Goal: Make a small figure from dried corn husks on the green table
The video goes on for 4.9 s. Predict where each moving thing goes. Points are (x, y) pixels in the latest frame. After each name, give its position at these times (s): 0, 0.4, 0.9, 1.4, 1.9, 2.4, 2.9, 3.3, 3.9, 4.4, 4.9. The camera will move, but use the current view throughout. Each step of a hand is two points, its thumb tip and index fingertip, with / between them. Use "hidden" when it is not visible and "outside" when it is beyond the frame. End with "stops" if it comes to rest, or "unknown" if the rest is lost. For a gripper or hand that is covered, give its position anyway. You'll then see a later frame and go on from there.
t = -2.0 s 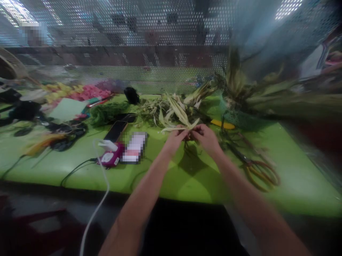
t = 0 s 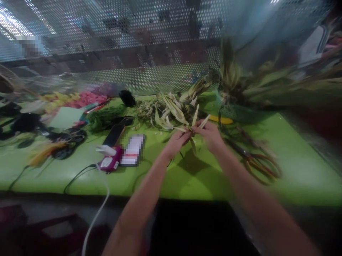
left hand: (192, 132)/(192, 136) (190, 130)/(190, 133) (184, 126)/(181, 131) (185, 127)/(181, 132) (186, 127)/(182, 133) (190, 129)/(187, 134) (184, 127)/(185, 131) (188, 131)/(186, 133) (190, 132)/(191, 133) (193, 137)/(194, 139) (196, 143)/(195, 145)
right hand: (191, 128)/(195, 129) (194, 122)/(195, 125) (188, 132)/(189, 133) (189, 131)/(191, 132) (191, 128)/(191, 127) (196, 125)/(197, 127) (186, 133)/(188, 129) (190, 127)/(193, 129) (189, 127)/(192, 127) (195, 124)/(199, 120) (187, 133)/(187, 134)

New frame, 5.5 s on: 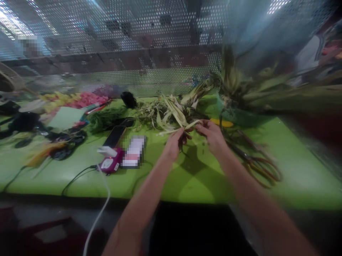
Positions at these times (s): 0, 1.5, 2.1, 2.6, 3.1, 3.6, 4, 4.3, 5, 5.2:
small corn husk figure: (185, 129) (186, 135) (187, 132) (184, 132) (191, 131) (185, 130) (187, 131) (190, 132) (193, 134) (192, 134)
left hand: (183, 128)/(189, 132) (188, 135)/(185, 138) (187, 133)/(185, 134) (184, 128)/(183, 133) (193, 134)/(193, 136) (184, 129)/(183, 134) (188, 134)/(187, 136) (191, 139)/(190, 140) (192, 135)/(190, 137) (192, 134)/(191, 136)
right hand: (197, 125)/(199, 122) (189, 137)/(188, 136) (191, 134)/(192, 132) (190, 138)/(184, 136) (194, 129)/(196, 131) (188, 135)/(191, 138) (190, 134)/(189, 133) (191, 132)/(193, 132) (198, 127)/(201, 127) (197, 126)/(197, 126)

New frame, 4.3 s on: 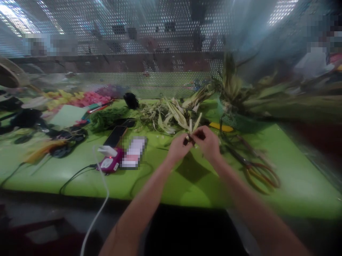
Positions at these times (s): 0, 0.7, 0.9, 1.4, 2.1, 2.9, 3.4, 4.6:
right hand: (191, 135)/(194, 135) (199, 131)/(201, 130) (198, 130)/(197, 129) (193, 138)/(192, 138) (192, 138)/(191, 140) (193, 139)/(193, 141) (192, 139)/(192, 141) (194, 138)/(185, 134)

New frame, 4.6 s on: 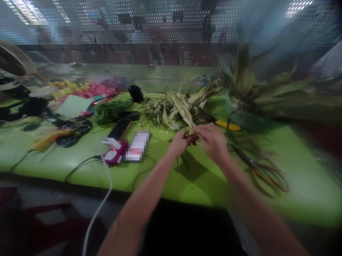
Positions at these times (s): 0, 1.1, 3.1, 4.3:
small corn husk figure: (192, 133) (189, 130) (200, 134) (193, 128)
left hand: (198, 138)/(196, 139) (191, 128)/(189, 130) (201, 138)/(199, 140) (190, 129)/(194, 132)
right hand: (200, 135)/(191, 130) (189, 141)/(189, 141) (204, 128)/(207, 127) (198, 130)/(201, 131)

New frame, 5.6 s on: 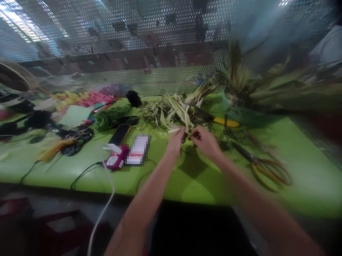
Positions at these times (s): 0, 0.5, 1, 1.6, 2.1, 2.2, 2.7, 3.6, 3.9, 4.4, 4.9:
small corn husk figure: (188, 132) (187, 130) (191, 130) (194, 129) stops
left hand: (187, 127)/(187, 131) (186, 126)/(189, 130) (189, 127)/(187, 134) (193, 130)/(192, 131) (191, 129)/(191, 133) (192, 130)/(191, 132) (198, 134)/(196, 133) (191, 129)/(192, 130) (191, 128)/(192, 134) (191, 129)/(189, 130) (195, 133)/(191, 138)
right hand: (193, 138)/(193, 137) (189, 133)/(189, 138) (194, 130)/(196, 131) (199, 125)/(199, 128) (196, 127)/(196, 128) (196, 127)/(196, 128) (196, 129)/(197, 129) (195, 126)/(194, 129) (198, 125)/(196, 129) (195, 129)/(195, 133) (194, 129)/(197, 133)

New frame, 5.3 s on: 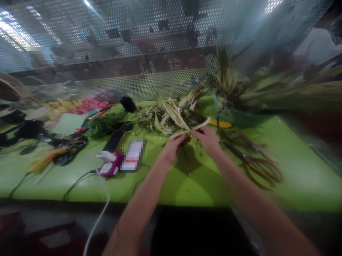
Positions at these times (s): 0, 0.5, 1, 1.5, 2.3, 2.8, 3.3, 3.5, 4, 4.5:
small corn husk figure: (190, 132) (187, 132) (190, 132) (187, 133) (186, 131) (190, 135) (190, 133) (186, 133) (178, 132) (183, 133)
left hand: (185, 134)/(185, 133) (188, 137)/(190, 136) (191, 138)/(191, 137) (190, 137)/(190, 139) (186, 133)/(184, 133) (190, 136)/(188, 139) (190, 136)/(189, 138) (186, 136)/(186, 135) (182, 135)/(180, 134) (184, 136)/(184, 135)
right hand: (191, 130)/(193, 132) (189, 133)/(189, 136) (192, 129)/(193, 130) (189, 133)/(189, 131) (188, 132)/(190, 132) (189, 130)/(193, 133) (190, 129)/(193, 133) (188, 133)/(191, 133) (183, 146)/(176, 146) (186, 136)/(185, 137)

